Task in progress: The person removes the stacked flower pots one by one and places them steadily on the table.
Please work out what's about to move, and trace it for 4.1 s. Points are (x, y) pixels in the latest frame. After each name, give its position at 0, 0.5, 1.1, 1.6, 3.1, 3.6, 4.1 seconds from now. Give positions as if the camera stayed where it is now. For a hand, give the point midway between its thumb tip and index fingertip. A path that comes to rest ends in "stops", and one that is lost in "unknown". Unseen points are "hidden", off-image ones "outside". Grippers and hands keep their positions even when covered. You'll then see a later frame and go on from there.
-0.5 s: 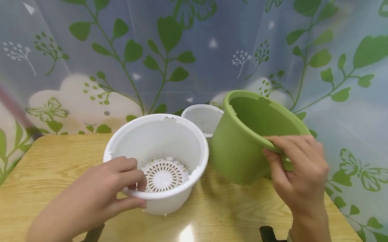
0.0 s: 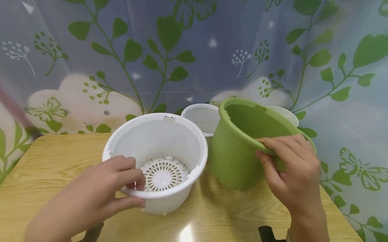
large green flower pot: (255, 143) (249, 149) (245, 152) (241, 159) stops
left hand: (144, 197) (142, 195) (141, 192) (141, 192) (141, 192) (141, 192) (152, 186)
right hand: (253, 144) (249, 147) (242, 152) (240, 156) (240, 179) (240, 177) (234, 178)

